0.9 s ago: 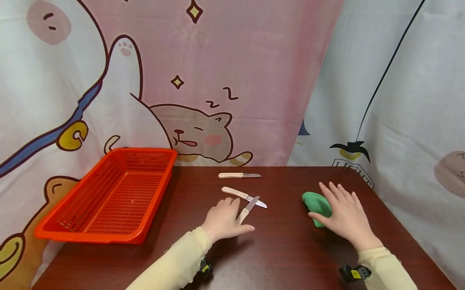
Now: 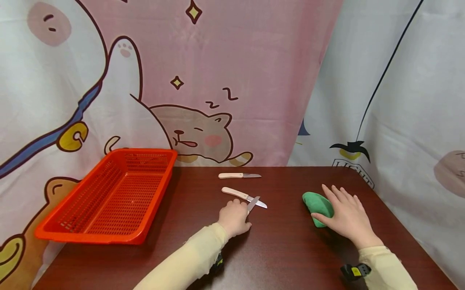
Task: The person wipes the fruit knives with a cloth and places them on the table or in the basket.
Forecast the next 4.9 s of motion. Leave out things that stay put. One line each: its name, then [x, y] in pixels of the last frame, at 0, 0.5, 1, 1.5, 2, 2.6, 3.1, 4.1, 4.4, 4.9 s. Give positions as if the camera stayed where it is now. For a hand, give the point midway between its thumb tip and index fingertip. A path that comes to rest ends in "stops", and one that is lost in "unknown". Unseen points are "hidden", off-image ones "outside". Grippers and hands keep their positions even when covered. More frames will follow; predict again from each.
fruit knife with cream handle: [248, 211] [249, 213] [245, 208] [242, 193] [238, 189] [232, 186] [232, 188] [234, 190] [235, 191] [236, 200]
green cloth: [322, 208] [322, 208] [322, 208] [322, 208] [318, 208] [317, 208] [310, 205] [287, 183] [277, 181] [255, 190]
left hand: [251, 220] [247, 219] [244, 213] [245, 198] [243, 193] [238, 190] [240, 194] [244, 196] [246, 197] [247, 201]
right hand: [323, 201] [322, 201] [322, 201] [319, 201] [319, 205] [322, 207] [316, 204] [296, 188] [286, 188] [261, 194]

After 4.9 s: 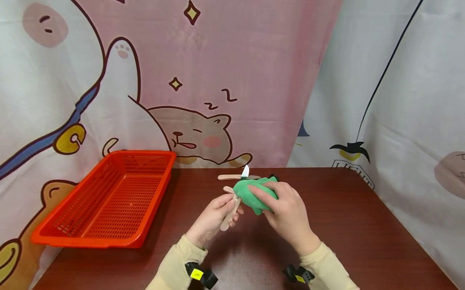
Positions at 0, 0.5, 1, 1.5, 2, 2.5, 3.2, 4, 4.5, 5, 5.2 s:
fruit knife with cream handle: [235, 202] [235, 208] [238, 202] [243, 203] [244, 204] [242, 201] [238, 201] [236, 211] [243, 204] stops
green cloth: [254, 195] [251, 196] [255, 193] [264, 187] [280, 179] [286, 177] [256, 192] [251, 197] [262, 189] [270, 185] [275, 182]
left hand: [246, 203] [247, 203] [248, 205] [252, 209] [254, 210] [251, 206] [248, 204] [248, 206] [252, 210] stops
right hand: [261, 196] [255, 196] [259, 195] [271, 189] [288, 180] [294, 178] [264, 194] [256, 198] [269, 191] [276, 186] [282, 183]

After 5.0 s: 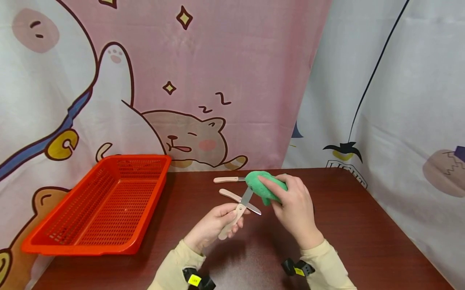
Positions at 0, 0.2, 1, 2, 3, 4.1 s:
fruit knife with cream handle: [241, 208] [241, 208] [231, 199] [229, 213] [238, 206] [239, 207]
green cloth: [264, 186] [269, 184] [272, 182] [245, 200] [257, 192] [279, 180]
left hand: [249, 215] [249, 214] [241, 205] [242, 207] [246, 212] [247, 214]
right hand: [271, 188] [277, 185] [281, 183] [251, 201] [263, 194] [286, 180]

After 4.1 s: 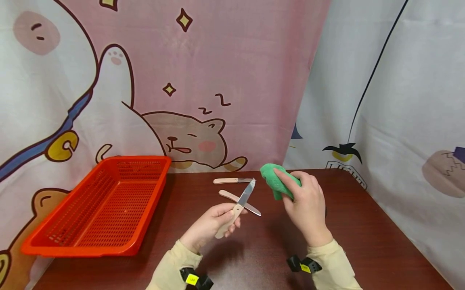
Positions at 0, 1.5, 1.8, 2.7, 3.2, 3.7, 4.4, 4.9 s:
fruit knife with cream handle: [238, 208] [219, 187] [220, 188] [228, 192] [231, 194] [231, 193] [227, 190] [226, 191]
green cloth: [278, 180] [275, 181] [264, 187] [246, 199] [254, 193] [263, 188] [273, 182] [260, 190]
left hand: [247, 215] [220, 190] [222, 188] [230, 197] [233, 194] [232, 193] [229, 191] [228, 191]
right hand: [286, 181] [283, 183] [274, 188] [252, 200] [260, 194] [270, 189] [279, 184] [269, 192]

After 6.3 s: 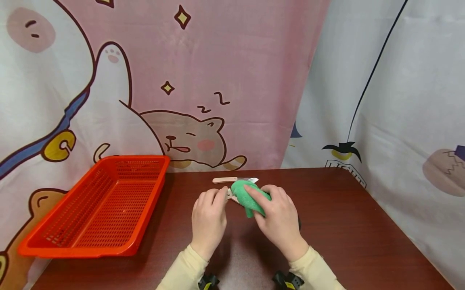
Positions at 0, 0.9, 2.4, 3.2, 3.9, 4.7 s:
green cloth: [249, 197] [265, 186] [243, 202] [246, 200] [262, 190] [279, 181]
right hand: [255, 198] [272, 188] [251, 202] [251, 200] [268, 191] [284, 181]

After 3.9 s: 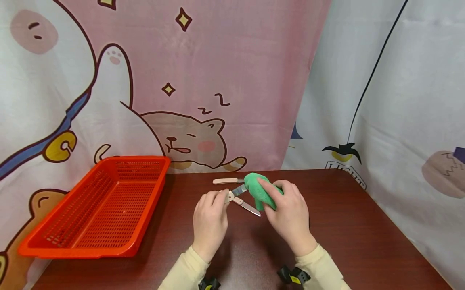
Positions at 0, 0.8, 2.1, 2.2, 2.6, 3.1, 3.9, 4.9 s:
fruit knife with cream handle: [230, 196] [231, 196] [190, 162] [183, 160] [149, 150] [120, 156] [106, 179] hidden
green cloth: [262, 191] [279, 182] stops
left hand: [233, 196] [233, 196] [192, 165] [186, 163] [152, 155] [125, 160] [107, 183] unknown
right hand: [268, 192] [284, 182] stops

